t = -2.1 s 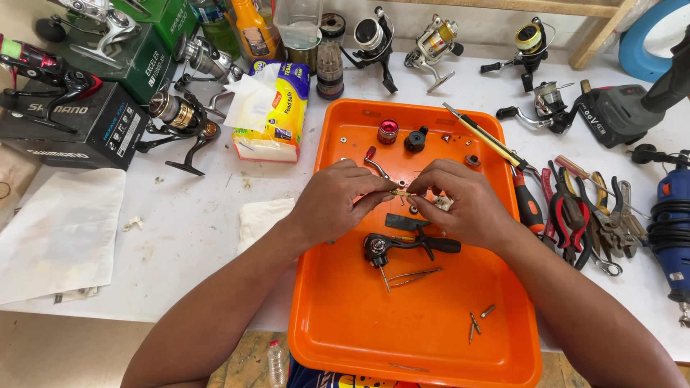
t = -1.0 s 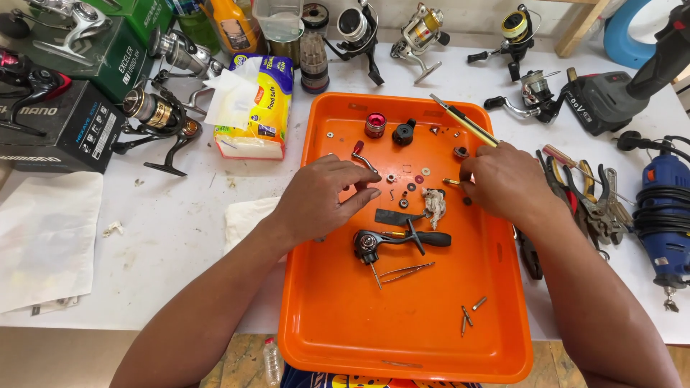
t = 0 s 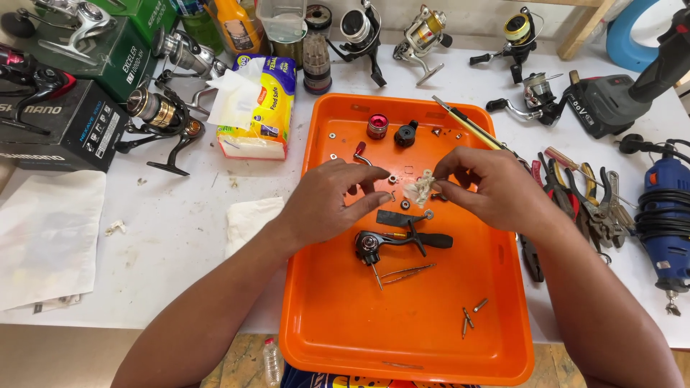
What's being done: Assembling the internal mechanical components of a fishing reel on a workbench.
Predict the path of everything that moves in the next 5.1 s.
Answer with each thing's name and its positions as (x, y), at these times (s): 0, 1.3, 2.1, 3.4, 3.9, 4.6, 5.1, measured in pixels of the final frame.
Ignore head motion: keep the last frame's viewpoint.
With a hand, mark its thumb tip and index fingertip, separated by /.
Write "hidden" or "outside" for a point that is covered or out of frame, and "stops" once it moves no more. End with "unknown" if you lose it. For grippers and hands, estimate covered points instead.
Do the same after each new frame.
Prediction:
crumpled stained tissue: (419, 189) (400, 205) (397, 204) (452, 245) stops
small black ring-shaped lever: (405, 204) (405, 204) (405, 204) (405, 204) (405, 204) (407, 211) (409, 218)
left hand: (388, 195)/(389, 174) (393, 203)/(387, 212) (394, 203)/(385, 210) (359, 168)/(355, 163) (354, 165)/(358, 158) (366, 184)/(370, 181) (405, 217)/(411, 205)
right hand: (445, 189)/(439, 181) (401, 210)/(398, 195) (404, 201)/(400, 196) (425, 200)/(432, 201) (428, 193)/(423, 188) (418, 210)/(414, 196) (414, 212)/(407, 210)

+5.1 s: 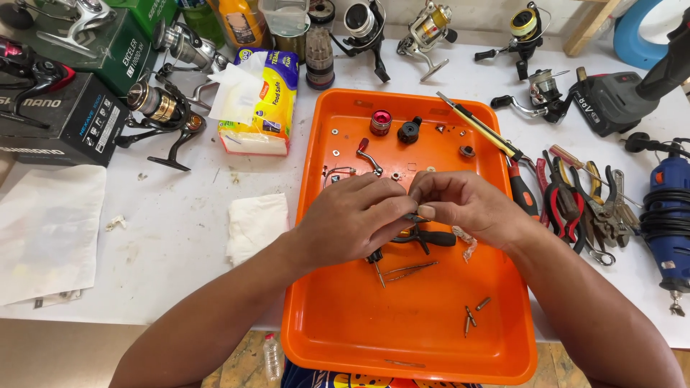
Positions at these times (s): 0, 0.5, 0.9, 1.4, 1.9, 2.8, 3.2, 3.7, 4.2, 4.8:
crumpled stained tissue: (465, 240) (465, 240) (465, 240) (465, 240) (465, 240) (465, 240) (468, 236) (440, 189) (421, 212) (413, 215)
small black ring-shaped lever: (414, 217) (403, 199) (403, 208) (401, 210) (403, 205) (409, 199) (410, 198) hidden hidden hidden
left hand: (410, 215)/(416, 204) (401, 207)/(404, 192) (401, 218)/(405, 202) (398, 217)/(405, 200) (401, 214)/(408, 195) (393, 204)/(402, 194) (393, 204)/(399, 195) (404, 211)/(411, 199) (404, 207)/(409, 196) (402, 209)/(408, 202)
right hand: (418, 210)/(411, 209) (418, 202)/(414, 186) (407, 210)/(406, 210) (409, 213)/(406, 211) (410, 208)/(409, 203) (420, 198)/(420, 191) (468, 237)/(470, 217) (443, 186)/(436, 180) (425, 209)/(415, 196) (410, 218)/(408, 196)

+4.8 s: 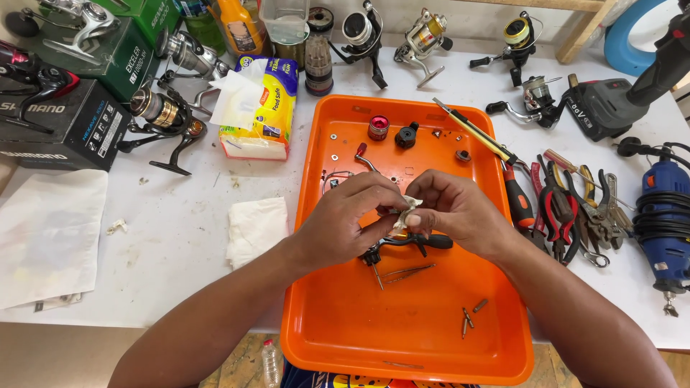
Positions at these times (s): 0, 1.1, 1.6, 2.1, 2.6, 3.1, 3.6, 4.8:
crumpled stained tissue: (406, 213) (403, 211) (406, 206) (407, 198) (406, 200) (404, 197) (405, 203) (418, 202)
left hand: (399, 212)/(405, 205) (390, 209)/(386, 217) (396, 207)/(397, 206) (402, 209)/(408, 185) (399, 210)/(403, 190) (393, 205)/(397, 188) (395, 205)/(400, 182) (396, 208)/(403, 194)
right hand: (407, 221)/(406, 200) (403, 207)/(402, 210) (406, 203)/(405, 217) (414, 195)/(404, 208) (400, 207)/(401, 205) (405, 204)/(400, 206) (406, 204)/(400, 208) (421, 203)/(424, 210)

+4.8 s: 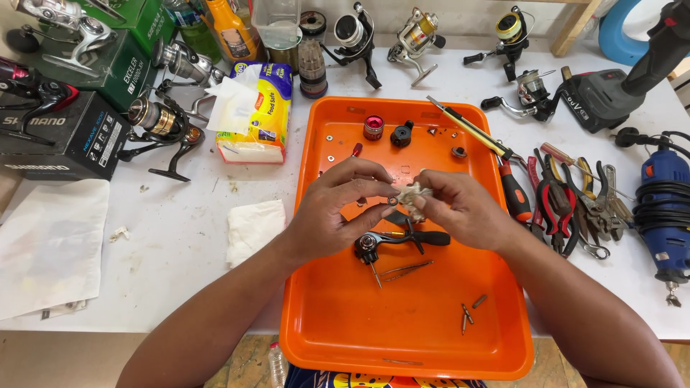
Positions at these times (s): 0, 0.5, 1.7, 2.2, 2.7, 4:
crumpled stained tissue: (413, 199) (454, 203) hidden hidden (456, 217) (456, 217)
dark sandpaper strip: (398, 219) (398, 219) (398, 219) (398, 219) (398, 219) (411, 204)
small metal bearing: (392, 202) (392, 204) hidden (401, 218) (372, 181) (395, 213)
left hand: (391, 206)/(397, 192) (390, 203)/(396, 199) (396, 213)/(397, 214) (395, 214)/(398, 213) (367, 179)/(371, 177) (392, 213)/(391, 211)
right hand: (417, 201)/(421, 208) (450, 212)/(451, 208) (403, 231)/(398, 214) (404, 229)/(397, 215) (431, 181)/(428, 165) (428, 205)/(420, 197)

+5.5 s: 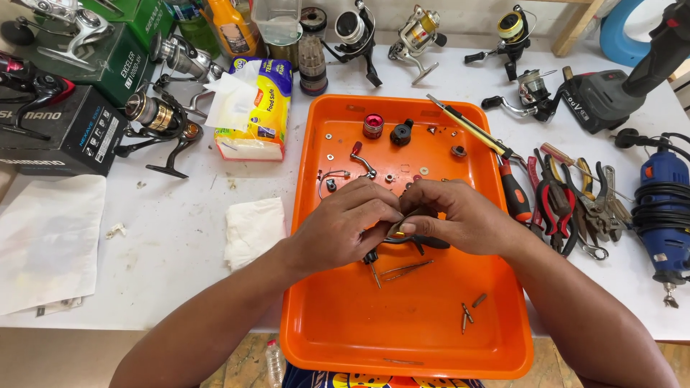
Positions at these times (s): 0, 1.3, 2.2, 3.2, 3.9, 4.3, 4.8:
dark sandpaper strip: (397, 226) (425, 206) (411, 223) (413, 221) (416, 218) (410, 216) (416, 219)
right hand: (403, 225)/(397, 215) (432, 205)/(424, 203) (399, 229)/(403, 230) (417, 206)/(409, 212) (404, 219)/(406, 218) (416, 205)/(408, 209) (401, 224)/(405, 226)

